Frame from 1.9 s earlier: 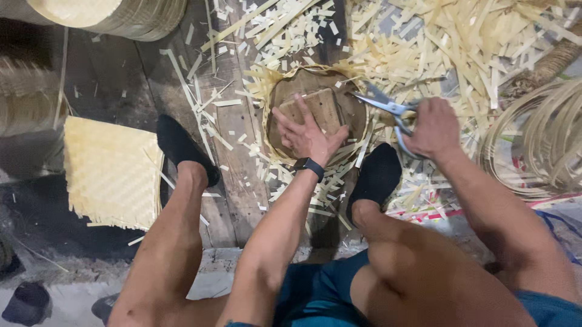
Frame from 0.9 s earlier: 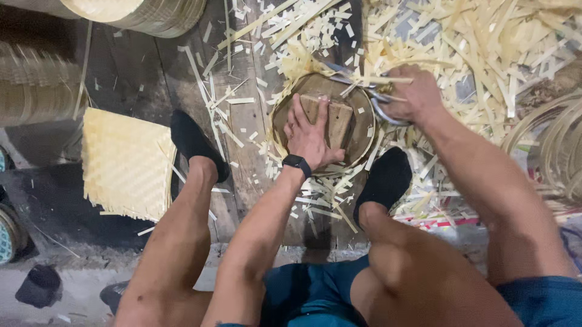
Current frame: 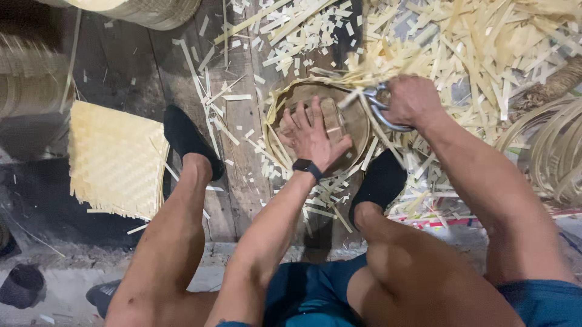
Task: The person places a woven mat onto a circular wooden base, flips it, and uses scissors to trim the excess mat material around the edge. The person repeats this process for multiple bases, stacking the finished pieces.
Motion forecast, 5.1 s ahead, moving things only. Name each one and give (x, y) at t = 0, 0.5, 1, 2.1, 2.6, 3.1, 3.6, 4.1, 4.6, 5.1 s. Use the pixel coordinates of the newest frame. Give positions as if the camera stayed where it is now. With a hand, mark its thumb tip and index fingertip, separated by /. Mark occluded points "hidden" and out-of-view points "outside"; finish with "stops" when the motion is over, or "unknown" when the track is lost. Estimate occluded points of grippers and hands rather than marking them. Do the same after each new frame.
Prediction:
large metal scissors: (371, 94) (383, 95) (378, 93) (358, 86) (359, 88) (362, 90) (359, 89) (468, 53) (462, 58) (462, 58)
round wooden base with block handle: (318, 127) (316, 128) (318, 128) (319, 132) (320, 134) (315, 133) (315, 133) (324, 135) (327, 137) (322, 141)
round woven bamboo tray: (318, 127) (316, 128) (317, 128) (319, 132) (319, 134) (315, 133) (315, 133) (325, 134) (327, 137) (322, 141)
left hand: (348, 141)/(317, 97) (336, 160)/(335, 108) (344, 148)/(308, 99) (326, 167)/(323, 100) (344, 157)/(308, 102) (331, 167)/(321, 105) (322, 172)/(336, 113) (317, 96)/(312, 82) (337, 90)/(333, 87) (280, 120)/(276, 123)
right hand: (380, 104)/(400, 96) (391, 107)/(407, 102) (387, 108)/(404, 98) (379, 94)/(399, 90) (382, 96)/(400, 91) (378, 100)/(393, 99) (378, 100)/(384, 95) (441, 85)/(472, 69) (369, 118)/(376, 121) (368, 142)/(371, 140)

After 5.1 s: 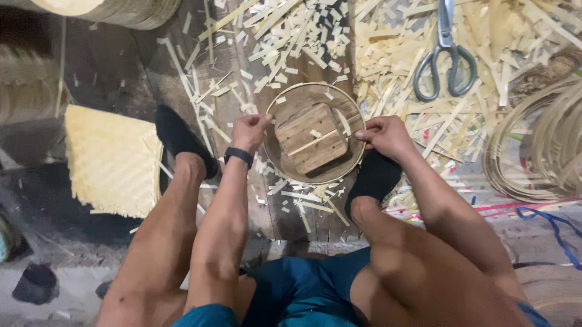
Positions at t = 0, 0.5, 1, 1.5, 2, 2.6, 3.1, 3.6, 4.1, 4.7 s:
round wooden base with block handle: (313, 134) (315, 128) (315, 113) (308, 110) (318, 75) (352, 91) (311, 91) stops
round woven bamboo tray: (313, 134) (312, 129) (313, 115) (306, 113) (296, 77) (274, 85) (252, 105) (287, 104) outside outside
left hand: (270, 113)/(266, 117) (265, 112)/(267, 113) (279, 139)/(287, 140) (288, 148)/(292, 146) (271, 102)/(269, 76) (226, 67)/(230, 65) (180, 73)/(190, 79) (347, 114)/(329, 98) (198, 57)/(207, 41) outside
right hand: (358, 133)/(361, 131) (362, 130)/(362, 131) (357, 131)/(357, 136) (347, 133)/(364, 115) (305, 126)/(357, 47) (357, 134)/(373, 72) (368, 117)/(345, 118) (363, 142)/(362, 140) (362, 138)/(361, 136) (363, 133)/(361, 133)

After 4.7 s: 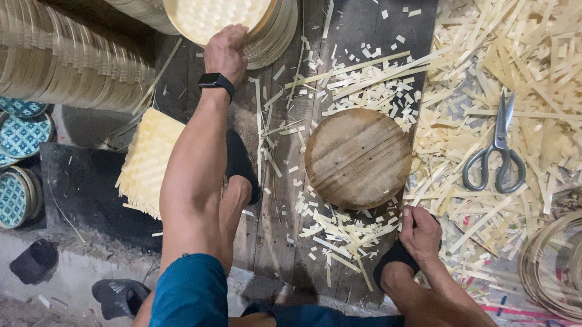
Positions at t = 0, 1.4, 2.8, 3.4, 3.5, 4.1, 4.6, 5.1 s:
round woven bamboo tray: (221, 11) hidden outside outside outside outside hidden hidden
square woven bamboo mat: (150, 162) (177, 145) (369, 162) stops
thin bamboo hoop: hidden hidden hidden outside outside (440, 204) (401, 190) (405, 148)
left hand: (232, 46)/(245, 28) (208, 158)/(207, 157) (310, 165)/(300, 167) (307, 151)/(286, 139) (315, 142)/(292, 122) (334, 139)/(364, 155) (310, 144)/(306, 170) (294, 143)/(301, 172)
right hand: (406, 210)/(404, 209) (410, 210)/(410, 209) (445, 190)/(457, 180) outside outside outside/(532, 172) (515, 134)/(527, 171) (572, 118)/(535, 150)

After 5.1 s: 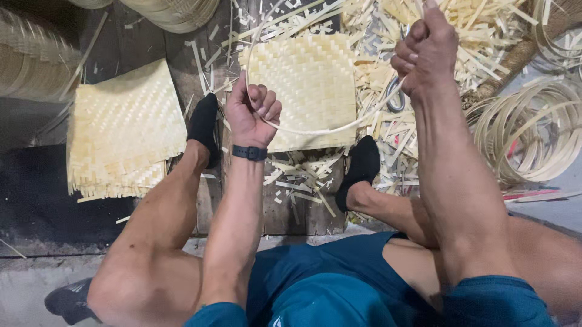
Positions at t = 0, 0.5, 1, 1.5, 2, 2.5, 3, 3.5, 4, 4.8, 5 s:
thin bamboo hoop: (329, 55) (286, 101) (358, 147) (326, 38) (316, 73) (252, 48) (298, 76) (308, 97) (309, 100) stops
left hand: (236, 74)/(248, 100) (237, 51)/(250, 60) (287, 40)/(301, 96) (219, 50)/(242, 54) (232, 48)/(237, 72) (176, 71)/(192, 89) (229, 81)/(239, 95) (262, 106)/(256, 99) (263, 109)/(256, 107) stops
right hand: (429, 3)/(414, 37) (309, 109)/(305, 95) (317, 91)/(311, 84) (435, 19)/(399, 37) (398, 38)/(394, 72) (491, 42)/(499, 46) (361, 77)/(361, 63) (354, 93)/(357, 86) (355, 92)/(357, 88) (354, 92)/(357, 89) (348, 95)/(355, 88)

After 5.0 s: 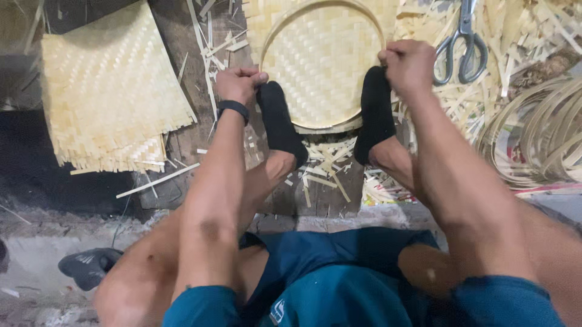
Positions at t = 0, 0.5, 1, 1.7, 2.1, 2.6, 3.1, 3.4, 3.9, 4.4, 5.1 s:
square woven bamboo mat: (322, 60) (335, 53) (329, 61) (322, 66) (318, 63) (316, 66) (313, 62) (313, 62) (317, 49) (331, 58) (340, 65)
thin bamboo hoop: (324, 64) (332, 51) (329, 57) (322, 65) (319, 59) (319, 64) (313, 63) (313, 63) (317, 50) (331, 58) (340, 65)
left hand: (265, 73)/(257, 67) outside outside outside (261, 30)/(249, 27) (262, 47)/(263, 63) (240, 68)/(243, 69) (232, 67)/(237, 72) (232, 45)/(256, 41) (251, 49)/(266, 55) (236, 32)/(238, 29)
right hand: (377, 53)/(387, 42) (301, 128)/(297, 86) outside outside/(362, 8) (267, 16)/(281, 13) (265, 22)/(294, 16) (402, 4)/outside (430, 88)/(439, 77) (388, 41)/(378, 57) (384, 56)/(403, 38) (315, 100)/(324, 36)

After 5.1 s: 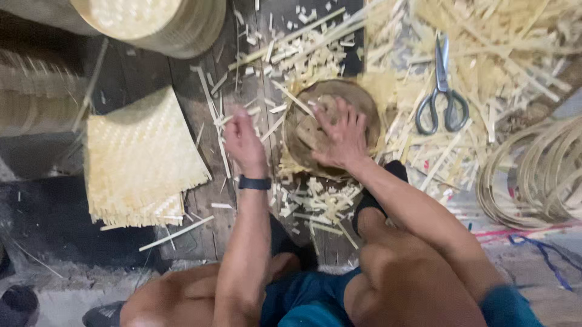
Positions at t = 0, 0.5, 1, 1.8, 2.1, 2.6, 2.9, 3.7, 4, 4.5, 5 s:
large metal scissors: (442, 86) (442, 86) (437, 105) (382, 105) (385, 104) (369, 102) (374, 104) (369, 105) (374, 106) (371, 106) (362, 105)
round wooden base with block handle: (332, 125) (332, 127) (324, 128) (329, 130) (327, 130) (328, 133) (322, 133) stops
square woven bamboo mat: (332, 125) (332, 129) (324, 128) (329, 131) (328, 131) (329, 134) (321, 133) stops
thin bamboo hoop: (332, 125) (332, 128) (324, 128) (329, 130) (328, 130) (329, 133) (322, 133) stops
left hand: (242, 109)/(245, 105) (330, 126)/(288, 122) (352, 138)/(308, 99) (349, 151)/(307, 102) (342, 159)/(317, 101) (323, 164)/(336, 108) (351, 148)/(302, 111) (332, 172)/(333, 115) (317, 175)/(338, 123) (340, 148)/(285, 120) (340, 162)/(297, 115)
right hand: (315, 155)/(316, 104) (472, 54)/(466, 40) (426, 138)/(432, 132) (392, 120)/(407, 106) (397, 117)/(410, 105) (385, 122)/(402, 108) (386, 122)/(402, 106) (381, 120)/(395, 113) (382, 118)/(395, 104) (384, 120)/(398, 106) (376, 122)/(394, 109)

